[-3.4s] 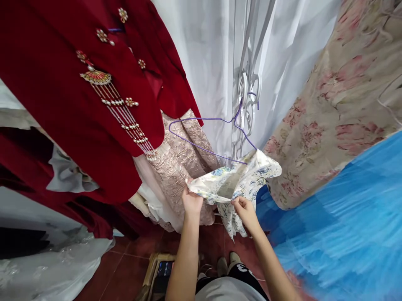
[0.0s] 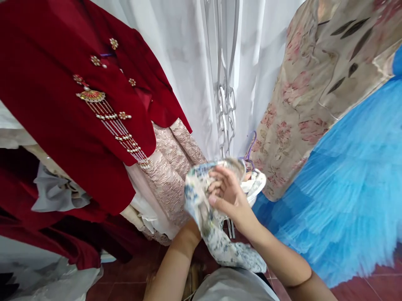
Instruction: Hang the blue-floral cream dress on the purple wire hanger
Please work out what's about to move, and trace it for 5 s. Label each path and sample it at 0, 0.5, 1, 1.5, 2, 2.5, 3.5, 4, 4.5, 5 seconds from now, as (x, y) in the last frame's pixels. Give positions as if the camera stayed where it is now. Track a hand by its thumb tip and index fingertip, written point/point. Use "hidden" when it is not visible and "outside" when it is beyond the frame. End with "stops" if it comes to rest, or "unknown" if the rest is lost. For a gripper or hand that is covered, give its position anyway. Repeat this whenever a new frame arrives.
blue-floral cream dress: (217, 209) (218, 181) (226, 174) (231, 171) (234, 172) (236, 172) (240, 178) (237, 175) (240, 176) (246, 179)
right hand: (208, 202)/(215, 174) (218, 203)/(214, 194) (238, 194)/(239, 192) (242, 193)/(241, 196) (241, 189)/(240, 192) (246, 188)/(244, 191) (240, 189)/(242, 198) (239, 167)/(241, 176) (239, 145)/(239, 151) (242, 149)/(242, 157)

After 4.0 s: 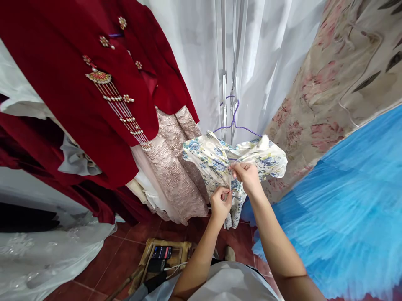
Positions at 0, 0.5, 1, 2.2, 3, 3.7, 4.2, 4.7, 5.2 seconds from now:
blue-floral cream dress: (229, 171) (232, 173) (233, 177) (231, 171) (230, 187) (240, 223) (243, 194) (220, 173) (217, 163)
left hand: (231, 191)/(230, 195) (234, 200)/(233, 204) (229, 147)/(231, 140) (184, 158)/(191, 162) (194, 175)/(194, 184) (237, 201)/(241, 201) (217, 195)/(216, 200) (180, 158)/(182, 157) (193, 119)/(193, 101)
right hand: (230, 164)/(231, 173) (234, 141)/(233, 147) (235, 146)/(234, 154) (220, 184)/(221, 190) (229, 199)/(232, 206) (243, 204)/(239, 205) (260, 155)/(254, 152) (245, 143)/(246, 154) (253, 145)/(252, 141)

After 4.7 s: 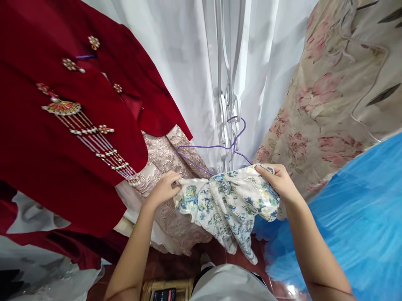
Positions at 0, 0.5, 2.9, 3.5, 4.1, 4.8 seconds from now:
blue-floral cream dress: (229, 203) (226, 193) (233, 192) (234, 196) (230, 203) (228, 195)
left hand: (178, 187)/(180, 186) (190, 143)/(188, 123) (217, 218)/(219, 214) (231, 226)/(228, 217) (222, 223)/(221, 229) (229, 230)/(229, 234)
right hand: (256, 167)/(256, 178) (264, 168)/(260, 161) (233, 202)/(234, 209) (231, 224)/(234, 236) (221, 186)/(223, 197) (230, 157)/(231, 167)

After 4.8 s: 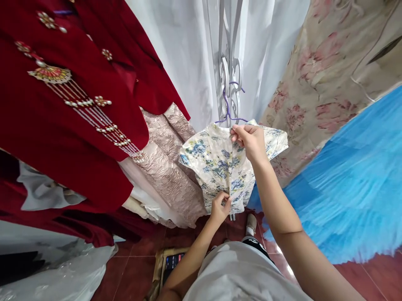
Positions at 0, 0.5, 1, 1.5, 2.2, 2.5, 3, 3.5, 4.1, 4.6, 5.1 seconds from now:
blue-floral cream dress: (229, 166) (239, 162) (230, 160) (229, 170) (266, 199) (260, 197) (263, 166) (231, 161) (227, 162) (231, 158) (230, 158)
purple wire hanger: (230, 124) (230, 124) (230, 124) (230, 124) (230, 124) (230, 124) (230, 124) (230, 124) (221, 123) (222, 124) (224, 126)
left hand: (231, 198)/(230, 202) (233, 135)/(235, 135) (176, 124)/(177, 129) unknown
right hand: (232, 125)/(233, 137) (237, 133)/(238, 141) (229, 163)/(234, 170) (225, 176)/(230, 182) (262, 174)/(272, 181) (260, 173)/(262, 177) (280, 132)/(284, 133) (253, 129)/(257, 135) (250, 131)/(258, 136) (251, 132)/(257, 137) (252, 132)/(252, 135)

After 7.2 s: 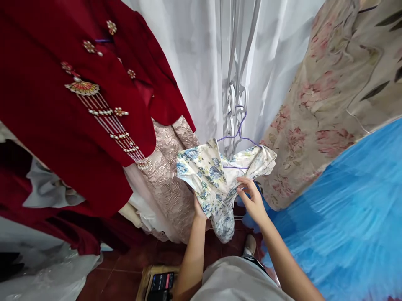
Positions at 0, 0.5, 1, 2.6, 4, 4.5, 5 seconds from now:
blue-floral cream dress: (220, 180) (227, 184) (233, 186) (234, 181) (239, 192) (239, 228) (264, 246)
left hand: (204, 187)/(213, 184) (218, 200)/(213, 192) (229, 208)/(229, 205) (224, 140)/(227, 144) unknown
right hand: (238, 189)/(236, 182) (230, 200)/(231, 204) (229, 208)/(232, 220) (230, 164)/(235, 173) (236, 198)/(243, 207) (236, 221)/(236, 222) (292, 207)/(290, 203)

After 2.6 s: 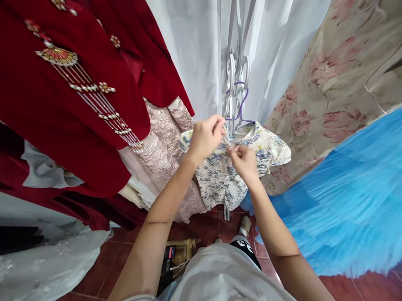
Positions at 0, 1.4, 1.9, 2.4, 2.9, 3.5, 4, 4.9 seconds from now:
blue-floral cream dress: (230, 166) (236, 177) (234, 210) (256, 226) (263, 177) (230, 166) (224, 157) (233, 209)
purple wire hanger: (239, 127) (239, 127) (239, 127) (239, 127) (239, 127) (239, 127) (229, 121) (223, 167)
right hand: (227, 149)/(232, 158) (233, 183)/(239, 191) (231, 204)/(231, 205) (288, 191)/(286, 187) (288, 145)/(286, 144) (258, 136)/(258, 137) (253, 137)/(253, 139) (259, 277)/(236, 235)

